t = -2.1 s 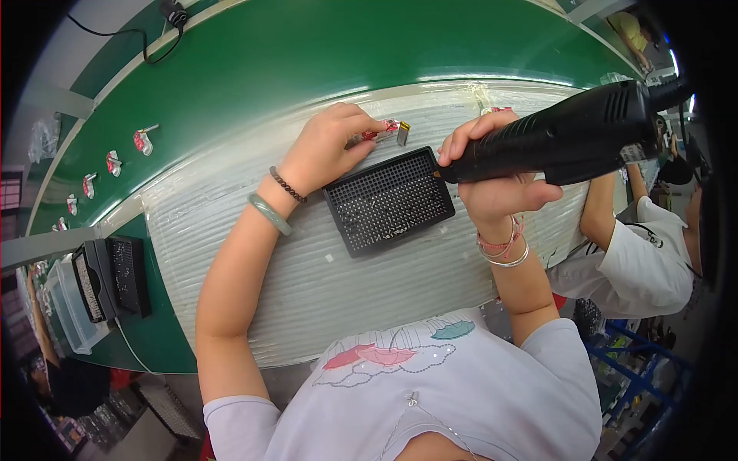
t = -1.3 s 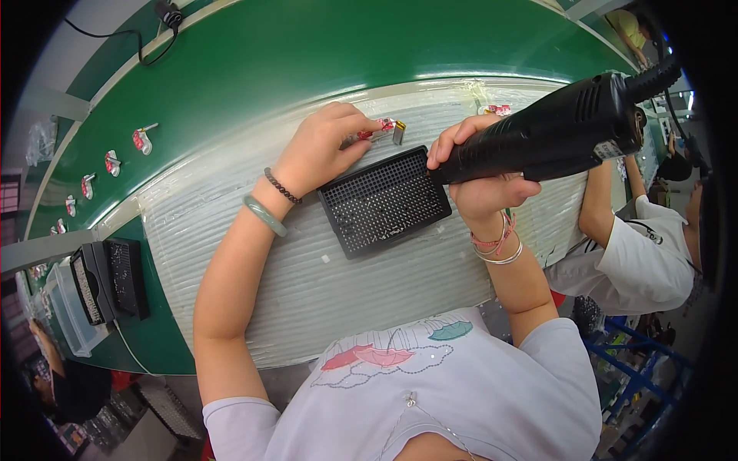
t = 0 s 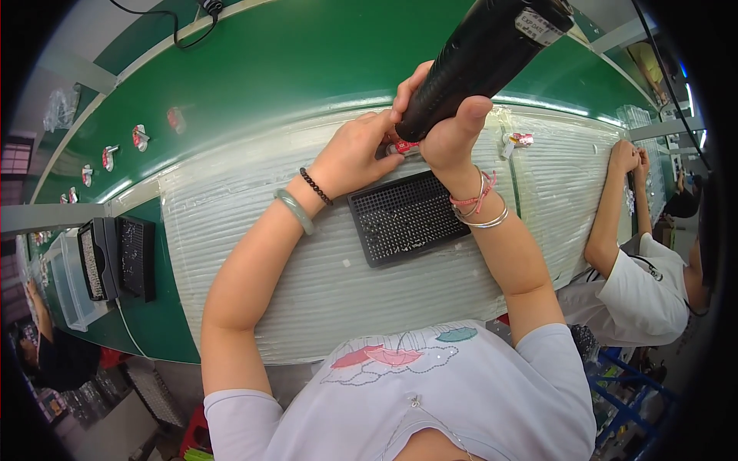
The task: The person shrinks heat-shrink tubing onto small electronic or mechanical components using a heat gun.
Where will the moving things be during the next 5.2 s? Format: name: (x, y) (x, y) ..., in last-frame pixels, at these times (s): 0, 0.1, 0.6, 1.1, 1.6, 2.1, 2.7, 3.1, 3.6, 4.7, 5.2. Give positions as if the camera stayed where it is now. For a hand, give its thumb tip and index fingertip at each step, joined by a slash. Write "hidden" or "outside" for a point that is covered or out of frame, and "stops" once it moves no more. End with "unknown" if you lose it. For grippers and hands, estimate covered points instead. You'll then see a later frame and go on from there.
black electric screwdriver: (479, 63) (474, 60) (474, 52) (609, 117) (599, 168) (558, 162) (549, 147) (574, 116) (509, 80) (564, 115) (534, 85)
red circuit board assembly with battery: (402, 146) (403, 147) (406, 148) (499, 171) hidden hidden hidden hidden hidden hidden hidden
red circuit board assembly with battery: (175, 119) (175, 119) (175, 119) (175, 119) (280, 123) (403, 146) (403, 145) (404, 146) (405, 145) (394, 148) (402, 144)
left hand: (399, 159)/(401, 124) (399, 159)/(400, 127) (402, 153)/(401, 126) (231, 66)/(218, 66) (214, 97)/(206, 89) (387, 156)/(401, 141) (384, 155)/(401, 140) (390, 159)/(402, 146) (391, 161)/(402, 147) (408, 157)/(407, 147) (394, 151)/(400, 137)
right hand: (495, 113)/(408, 87) (479, 100)/(406, 87) (488, 87)/(412, 82) (670, 202)/(601, 80) (617, 246)/(521, 144) (568, 226)/(481, 153) (549, 213)/(467, 151) (605, 193)/(484, 99) (523, 128)/(439, 89) (592, 193)/(458, 87) (554, 148)/(450, 84)

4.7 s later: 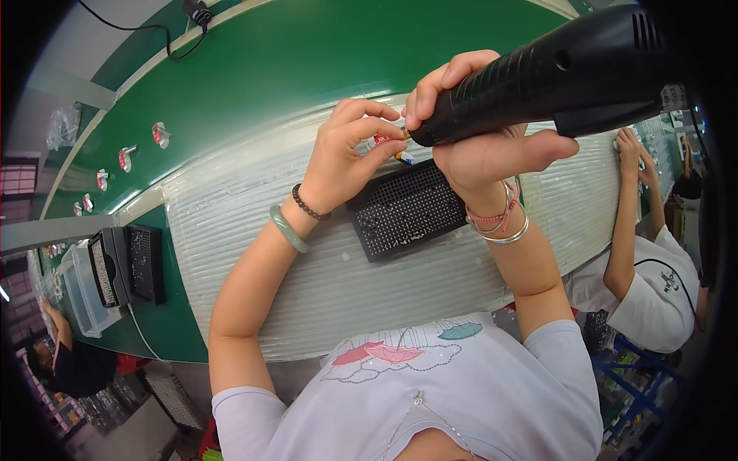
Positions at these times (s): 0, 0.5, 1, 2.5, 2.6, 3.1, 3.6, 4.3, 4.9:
black electric screwdriver: (548, 86) (515, 59) (486, 57) (546, 150) (544, 150) (559, 96) (450, 48) (546, 43) (636, 102)
black perforated screw tray: (408, 209) (408, 209) (408, 209) (408, 209) (408, 209) (408, 209) (408, 209) (408, 209) (373, 195)
red circuit board assembly with battery: (385, 139) (393, 135) (395, 133) (396, 133) (396, 133) (396, 136) (388, 140) (415, 128) (500, 142)
left hand: (400, 147)/(398, 137) (386, 142)/(391, 127) (380, 147)/(384, 136) (378, 148)/(387, 135) (378, 148)/(386, 135) (382, 148)/(388, 135) (380, 150)/(377, 124) (414, 143)/(410, 125) (368, 140)/(370, 135)
right hand: (585, 167)/(437, 70) (540, 122)/(432, 69) (505, 105)/(420, 73) (562, 227)/(466, 149) (559, 223)/(464, 149) (590, 182)/(446, 87) (473, 91)/(384, 78) (613, 114)/(465, 32) (690, 193)/(634, 98)

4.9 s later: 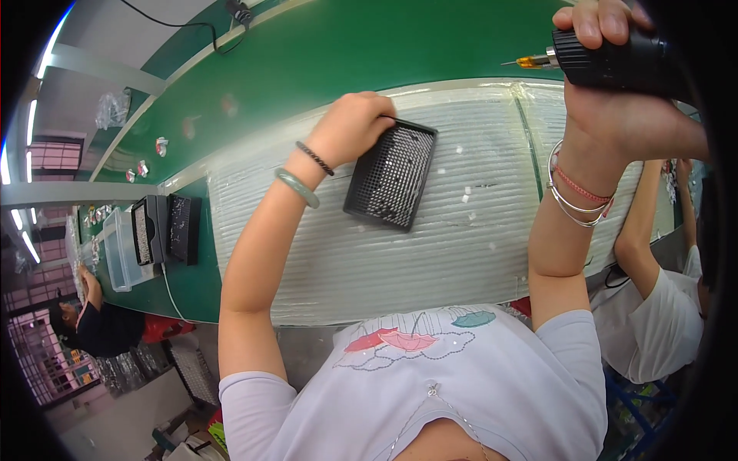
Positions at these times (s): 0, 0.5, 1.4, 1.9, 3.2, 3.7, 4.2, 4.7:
black electric screwdriver: (628, 63) (538, 46) (534, 98) (534, 100) (540, 99) stops
black perforated screw tray: (391, 174) (365, 159) (361, 154) (362, 155) (363, 154) (363, 154) (363, 154) (369, 152)
red circuit board assembly with battery: (518, 127) (580, 145) stops
left hand: (390, 125)/(392, 121) (321, 147)/(312, 153) (314, 158)/(310, 156) (314, 157)/(308, 158) (367, 208)/(364, 206) (369, 203)/(367, 197) (365, 188)/(362, 187) (358, 150)/(358, 134)

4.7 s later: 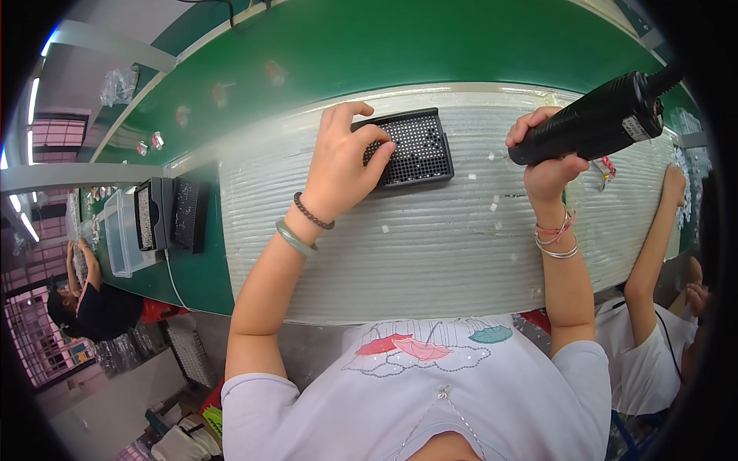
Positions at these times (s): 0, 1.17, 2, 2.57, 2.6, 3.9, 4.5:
black electric screwdriver: (588, 121) (589, 121) (581, 125) (554, 67) (551, 66) (503, 21) (473, 16)
black perforated screw tray: (398, 150) (410, 178) stops
red circuit board assembly with battery: (274, 73) (274, 73) (285, 68) (415, 97) (415, 97) (421, 103) (421, 103)
left hand: (387, 146)/(388, 129) (395, 179)/(387, 138) (298, 71)/(281, 65) (402, 116)/(410, 101) (402, 115)/(410, 101) (409, 123)/(416, 110) (410, 124)/(417, 112)
right hand: (588, 175)/(531, 117) (590, 172)/(531, 119) (590, 170)/(532, 120) (594, 146)/(476, 85) (588, 142)/(475, 85) (522, 57)/(441, 43) (476, 43)/(427, 55)

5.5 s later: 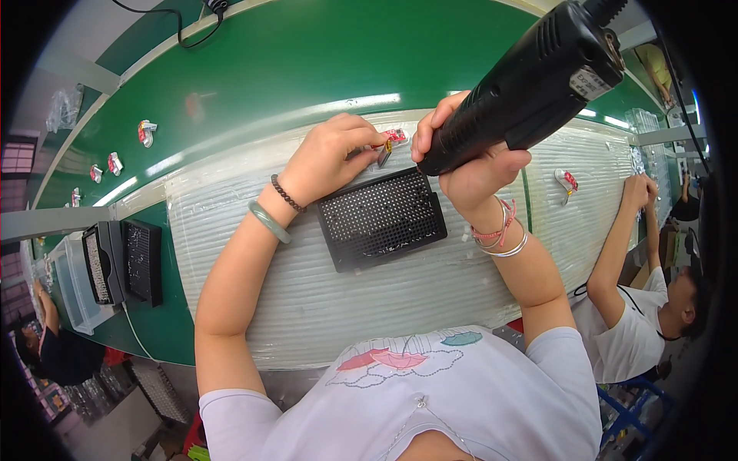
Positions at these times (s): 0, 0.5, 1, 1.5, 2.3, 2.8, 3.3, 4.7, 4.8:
black electric screwdriver: (519, 92) (510, 88) (551, 68) (561, 110) (517, 90) (453, 44) (418, 45) (440, 46) (426, 49)
left hand: (374, 156)/(383, 140) (374, 155)/(383, 140) (383, 154)/(387, 135) (400, 229)/(396, 218) (389, 197)/(389, 186) (382, 161)/(375, 135) (374, 155)/(369, 139) (379, 149)/(371, 129) (377, 155)/(371, 135)
right hand: (542, 170)/(436, 114) (520, 160)/(426, 118) (615, 146)/(460, 76) (615, 186)/(481, 107) (526, 158)/(433, 121) (482, 86)/(379, 70) (437, 77)/(368, 82) (460, 79)/(376, 73) (447, 76)/(373, 76)

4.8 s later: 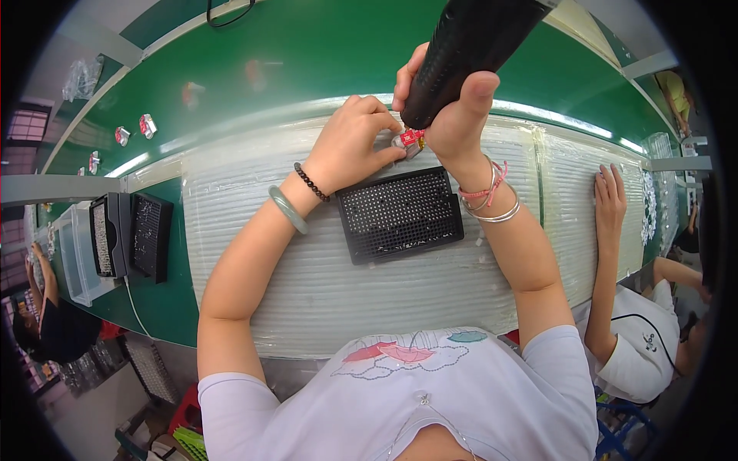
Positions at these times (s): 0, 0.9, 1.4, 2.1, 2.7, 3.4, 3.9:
black electric screwdriver: (467, 52) (438, 46) (607, 89) (567, 114) (547, 111) (566, 81) hidden
red circuit board assembly with battery: (411, 137) (402, 140) (536, 188) stops
red circuit board assembly with battery: (255, 75) (255, 75) (255, 75) (401, 113) (417, 130) (424, 135) hidden
left hand: (401, 151)/(397, 131) (398, 148)/(393, 136) (443, 126)/(436, 109) (385, 120)/(394, 103) (392, 144)/(408, 130) (400, 152)/(411, 137) unknown
right hand: (487, 80)/(409, 72) (442, 75)/(401, 93) (658, 176)/(575, 43) (596, 188)/(479, 116) (563, 183)/(461, 118) (596, 147)/(475, 75) unknown

